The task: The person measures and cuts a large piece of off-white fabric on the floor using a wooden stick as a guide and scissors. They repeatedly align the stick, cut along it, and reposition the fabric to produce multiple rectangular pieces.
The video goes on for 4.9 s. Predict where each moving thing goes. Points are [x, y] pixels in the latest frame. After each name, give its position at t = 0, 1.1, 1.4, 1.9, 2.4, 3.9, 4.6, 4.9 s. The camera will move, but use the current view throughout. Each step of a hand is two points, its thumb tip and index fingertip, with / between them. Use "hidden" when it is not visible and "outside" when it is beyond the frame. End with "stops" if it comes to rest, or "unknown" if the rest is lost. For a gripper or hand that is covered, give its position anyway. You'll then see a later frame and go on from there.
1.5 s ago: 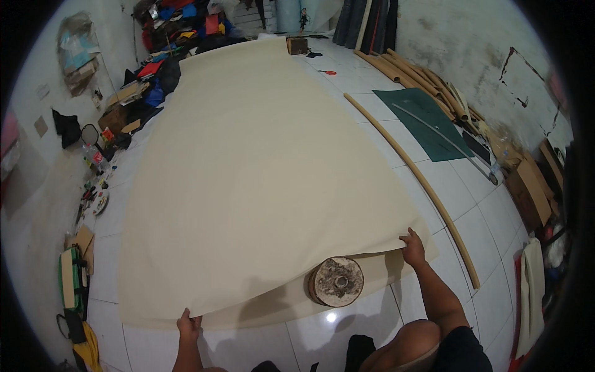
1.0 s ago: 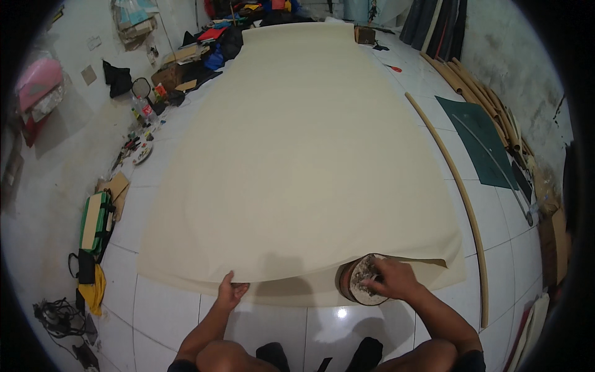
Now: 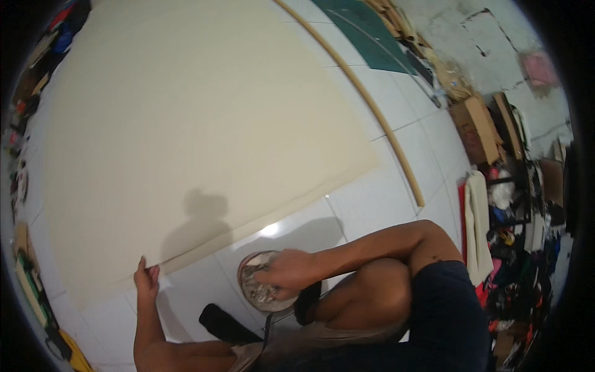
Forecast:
large off-white fabric sheet: [195, 116] [206, 105] [203, 107] [215, 113] [200, 144] [120, 157] [102, 171] [102, 171]
left hand: [142, 257]/[148, 257] [134, 272]/[137, 281] [134, 274]/[138, 283] [139, 274]/[142, 283] [140, 278]/[142, 287] [132, 278]/[137, 283] [153, 274]/[135, 265] [154, 274]/[135, 266]
right hand: [278, 297]/[269, 278] [309, 197]/[313, 178] [310, 197]/[314, 179] [372, 160]/[374, 156] [375, 155]/[377, 155] [283, 221]/[276, 212] stops

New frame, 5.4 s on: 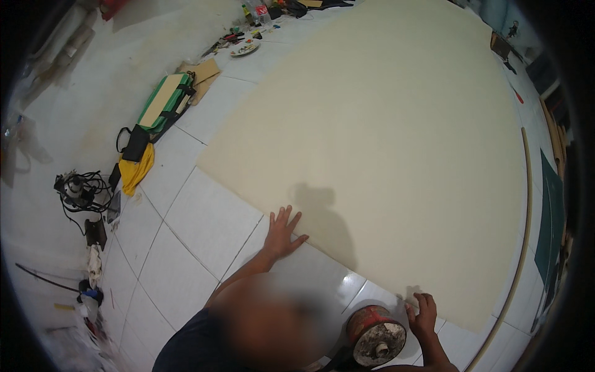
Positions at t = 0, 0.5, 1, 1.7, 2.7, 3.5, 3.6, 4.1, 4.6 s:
worn red tin can: [377, 336] [374, 336] [413, 293] [417, 272] [412, 275] stops
left hand: [306, 235]/[299, 213] [306, 236]/[298, 212] [303, 235]/[300, 207] [323, 231]/[312, 212] unknown
right hand: [407, 310]/[415, 299] [382, 352]/[384, 347] [414, 306]/[426, 305] [417, 293]/[427, 277] unknown

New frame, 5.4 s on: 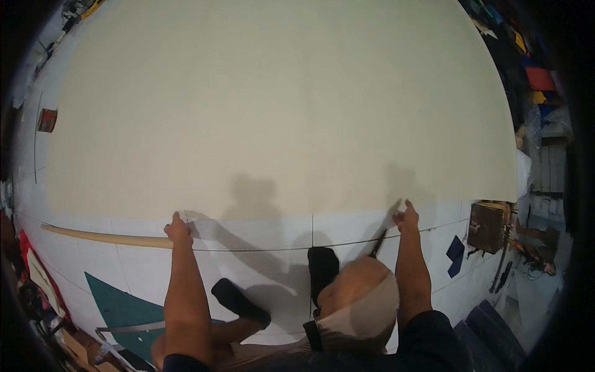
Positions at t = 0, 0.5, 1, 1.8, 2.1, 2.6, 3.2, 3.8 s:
large off-white fabric sheet: [279, 102] [290, 104] [275, 112] [271, 113] [270, 113] [268, 117] [181, 102] [181, 102]
long tan stick: [107, 238] [107, 238] [107, 238] [107, 238] [107, 238] [107, 238] [107, 238] [107, 225]
left hand: [168, 217]/[170, 223] [150, 212]/[156, 215] [157, 211]/[159, 216] [166, 213]/[153, 220] [217, 203]/[195, 188] [240, 203]/[219, 184] [224, 201]/[205, 187] [166, 216]/[162, 224]
right hand: [397, 198]/[395, 206] [427, 166]/[423, 163] [405, 190]/[400, 194] [398, 191]/[399, 200] [399, 193]/[402, 203] [403, 193]/[406, 203] [285, 207]/[285, 185] [283, 206]/[286, 185]

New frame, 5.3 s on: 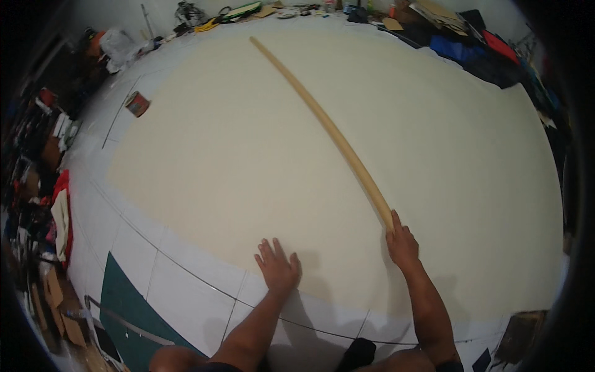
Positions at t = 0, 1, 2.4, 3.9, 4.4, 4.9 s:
long tan stick: [333, 130] [412, 146] [227, 218] [174, 279] stops
orange-handled scissors: hidden hidden hidden [403, 358] [369, 343] [364, 332]
left hand: [293, 256]/[274, 241] [298, 256]/[279, 240] [270, 272]/[255, 266] [360, 305]/[367, 297] [361, 305]/[365, 301] [362, 305]/[364, 303]
right hand: [388, 234]/[394, 213] [417, 283]/[431, 267] [370, 301]/[361, 285] outside [363, 361]/[355, 365] [355, 333]/[347, 346]

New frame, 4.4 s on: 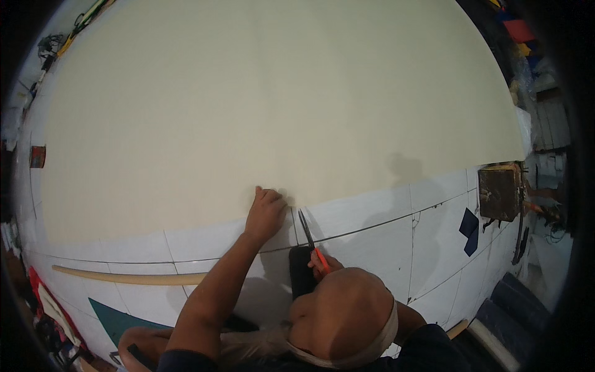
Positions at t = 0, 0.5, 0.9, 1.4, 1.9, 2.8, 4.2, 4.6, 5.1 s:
orange-handled scissors: [314, 246] [297, 237] [297, 235] [295, 233] [292, 216] [287, 189] [273, 110] [266, 81] [260, 51]
left hand: [283, 209]/[284, 203] [283, 209]/[283, 206] [283, 210]/[284, 206] [283, 209]/[283, 206] [282, 212]/[281, 206] [279, 220]/[280, 203] [279, 228]/[279, 208] stops
right hand: [319, 268]/[318, 275] [290, 242]/[294, 258] [293, 237]/[294, 253] [289, 232]/[291, 244] [287, 221]/[289, 232] [283, 194]/[285, 207] [267, 112]/[273, 129] [258, 78]/[266, 99] [251, 45]/[260, 64]

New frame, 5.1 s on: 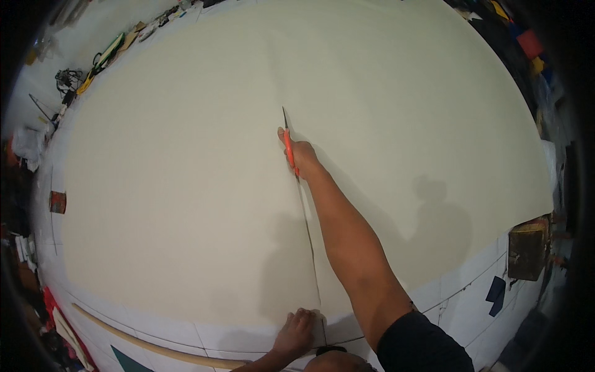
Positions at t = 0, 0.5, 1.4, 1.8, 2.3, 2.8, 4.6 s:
orange-handled scissors: [288, 139] [287, 136] [283, 108] [275, 80] [274, 62] [272, 64] [335, 113]
left hand: [310, 333]/[312, 315] [277, 175]/[263, 159] [279, 189]/[265, 176] [279, 191]/[265, 180] [263, 142]/[250, 136] [257, 69]/[246, 60] [256, 76]/[245, 67]
right hand: [278, 133]/[289, 155] [279, 131]/[288, 152] [277, 107]/[283, 129] [268, 77]/[278, 97] [268, 59]/[277, 79] [268, 58]/[272, 78] [316, 115]/[327, 112]

